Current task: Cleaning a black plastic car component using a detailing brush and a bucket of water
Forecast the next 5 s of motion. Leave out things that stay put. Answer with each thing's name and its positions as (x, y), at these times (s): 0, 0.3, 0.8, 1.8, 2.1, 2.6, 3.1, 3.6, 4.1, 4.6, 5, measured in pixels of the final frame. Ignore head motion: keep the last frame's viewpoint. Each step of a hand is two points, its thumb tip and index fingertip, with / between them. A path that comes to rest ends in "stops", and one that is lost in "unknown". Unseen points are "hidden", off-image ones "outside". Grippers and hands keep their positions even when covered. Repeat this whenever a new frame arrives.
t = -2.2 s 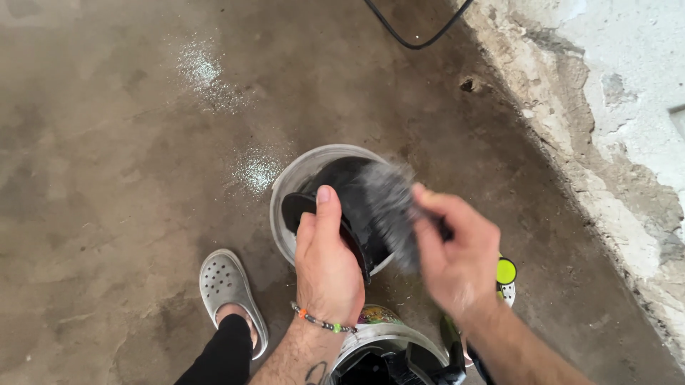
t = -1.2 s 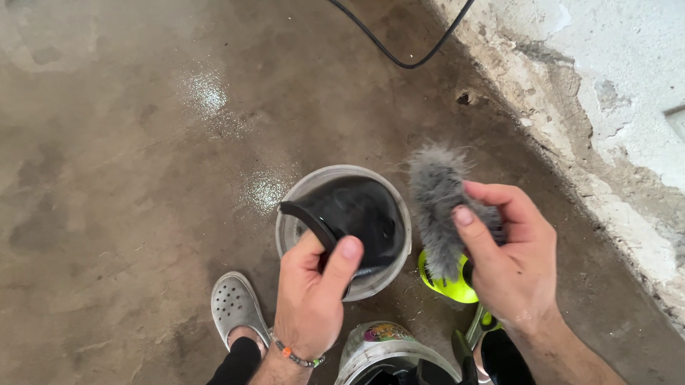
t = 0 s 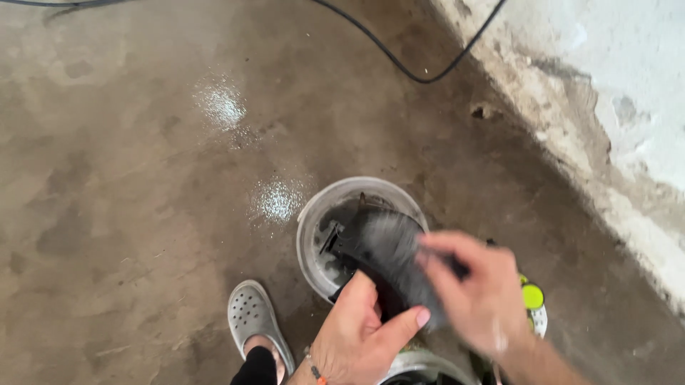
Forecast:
black plastic car component: (380, 265) (378, 259) (385, 241) (426, 274) (430, 288) (416, 230) (437, 270) (419, 250) (417, 271) (423, 253) (418, 257)
gray fluffy detailing brush: (405, 257) (408, 247) (412, 251) (433, 248) (435, 269) (426, 270) (445, 266) (425, 287) (424, 291) (442, 298) (431, 297)
left hand: (423, 312)/(416, 251) (422, 308)/(413, 251) (401, 254)/(391, 248) (417, 254)/(411, 272) (412, 256)/(411, 280) (397, 227)/(397, 257) (429, 255)/(430, 272) (397, 240)/(405, 269) (395, 247)/(406, 271) (412, 243)/(411, 275) (401, 246)/(402, 282)
right hand: (426, 260)/(418, 245) (428, 242)/(423, 227) (409, 278)/(420, 220) (426, 242)/(426, 219) (428, 240)/(427, 223) (422, 285)/(414, 251) (439, 235)/(439, 215) (418, 274)/(412, 250) (418, 270)/(413, 244) (439, 270)/(433, 248) (427, 292)/(422, 265)

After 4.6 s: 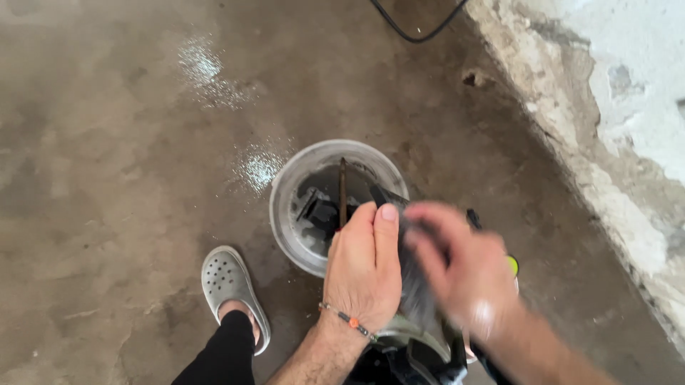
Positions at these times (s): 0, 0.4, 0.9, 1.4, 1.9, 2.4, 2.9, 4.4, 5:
black plastic car component: (398, 219) (392, 223) (396, 241) (391, 253) (395, 268) (419, 289) (382, 251) (322, 186) (311, 206)
gray fluffy detailing brush: (415, 267) (404, 266) (416, 244) (423, 240) (410, 264) (444, 238) (420, 239) (542, 219) (520, 225)
left hand: (387, 208)/(384, 242) (374, 211)/(374, 249) (378, 209)/(373, 245) (369, 214)/(377, 235) (390, 239)/(389, 243) (448, 311)/(418, 266) (389, 224)/(371, 210) (341, 208)/(341, 209) (352, 191)/(353, 194)
right hand: (414, 239)/(410, 217) (400, 261)/(396, 233) (420, 214)/(419, 196) (421, 218)/(420, 198) (406, 234)/(402, 218) (445, 199)/(437, 191) (427, 219)/(425, 204) (532, 245)/(541, 219) (509, 254)/(521, 221)

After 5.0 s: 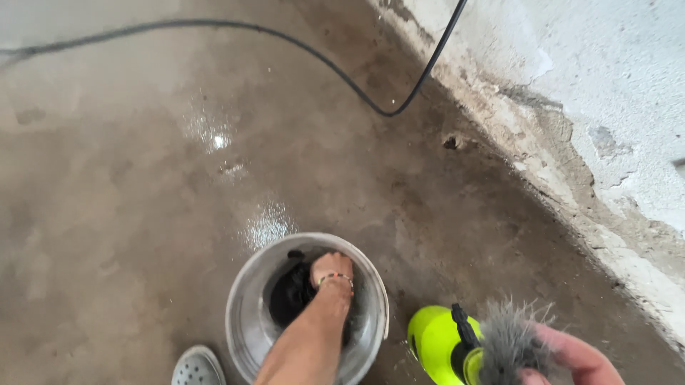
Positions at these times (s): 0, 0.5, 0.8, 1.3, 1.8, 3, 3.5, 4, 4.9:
black plastic car component: (298, 294) (293, 285) (309, 300) (309, 275) (336, 283) (263, 290) (293, 302) (381, 369) outside
gray fluffy detailing brush: (512, 344) (488, 349) (465, 373) (466, 352) (453, 356) hidden (289, 294) stops
left hand: (342, 273)/(343, 275) (338, 297)/(338, 294) (336, 313)/(339, 286) (344, 299)/(337, 299) (333, 272)/(320, 269) (191, 290)/(227, 296) (280, 339)/(302, 314) outside outside/(283, 383)
right hand: (511, 373)/(521, 324) (500, 383)/(488, 341) (424, 297)/(426, 279) (417, 310)/(417, 290) (459, 376)/(458, 335) (360, 266)/(361, 274) (357, 261)/(325, 272) (433, 369)/(432, 360) outside

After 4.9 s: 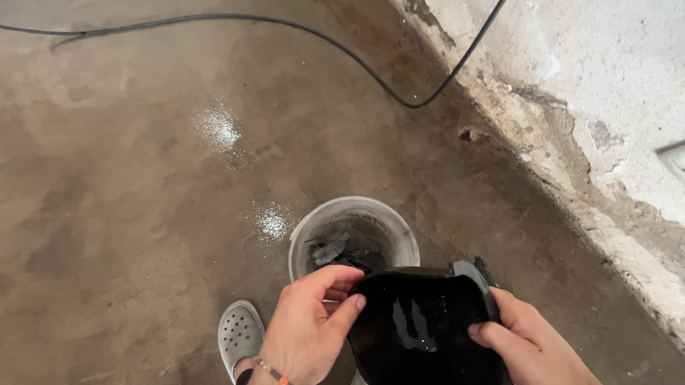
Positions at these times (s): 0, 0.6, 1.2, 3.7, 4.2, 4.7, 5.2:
black plastic car component: (425, 326) (414, 339) (427, 332) hidden hidden hidden hidden
black plastic car component: (359, 262) (359, 262) (359, 262) (359, 262) (355, 259) (424, 269) (394, 309)
left hand: (360, 298)/(366, 278) (374, 297)/(366, 288) (391, 307)/(342, 261) (392, 286)/(370, 286) (366, 269)/(354, 274) (368, 279)/(357, 290) (358, 336)/(336, 335)
right hand: (474, 327)/(470, 326) (455, 347)/(432, 323) (472, 347)/(469, 325) unknown

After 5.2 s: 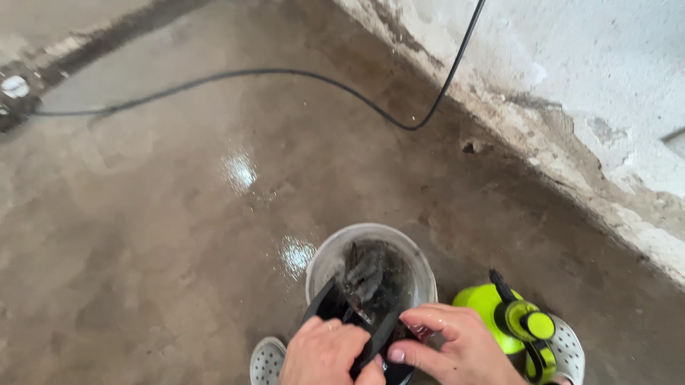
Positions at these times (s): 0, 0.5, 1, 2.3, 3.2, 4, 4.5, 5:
black plastic car component: (364, 332) (383, 329) (412, 337) (433, 351) (427, 344) (432, 336) (441, 343) (459, 350)
small reddish sticker: (417, 329) (436, 331) (452, 337) hidden hidden (442, 311) hidden hidden
left hand: (375, 361)/(354, 362) (397, 343)/(375, 350) (408, 348)/(388, 355) (421, 343)/(400, 353) (409, 329)/(388, 346) (409, 324)/(390, 340) (420, 335)/(397, 348) (429, 344)/(408, 353)
right hand: (389, 352)/(403, 338) (414, 340)/(424, 337) (445, 343)/(463, 352) (452, 326)/(426, 324) (434, 313)/(435, 314) (450, 312)/(439, 299) (443, 321)/(442, 316) (465, 329)/(468, 331)

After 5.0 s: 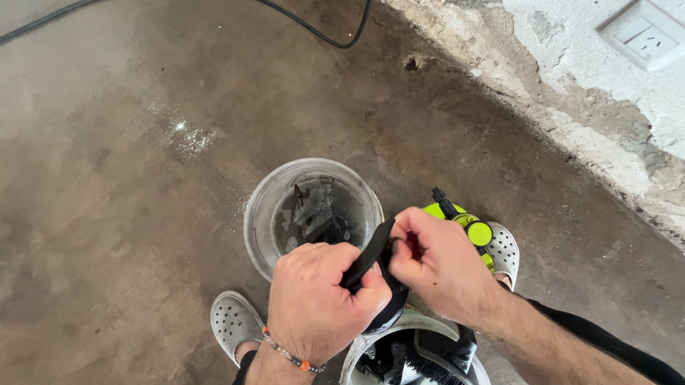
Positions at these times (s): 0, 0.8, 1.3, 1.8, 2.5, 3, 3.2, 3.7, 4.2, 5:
black plastic car component: (380, 278) (378, 274) (361, 272) (361, 279) (307, 267) (347, 273) (372, 290) (373, 288) (371, 290) (367, 287)
left hand: (363, 273)/(340, 287) (354, 255)/(333, 276) (355, 266)/(330, 285) (362, 283)/(340, 296) (297, 266)/(273, 293) (322, 264)/(307, 286) (350, 280)/(331, 292) (352, 278)/(335, 288) (349, 281)/(331, 289) (344, 279)/(323, 292)
right hand: (403, 251)/(406, 252) (408, 221)/(403, 229) (376, 257)/(374, 242) (383, 262)/(389, 265) (395, 293)/(394, 272) (397, 241)/(388, 223) (376, 270)/(384, 255) (384, 260)/(375, 261) (385, 258)/(376, 262) (382, 254)/(371, 254)

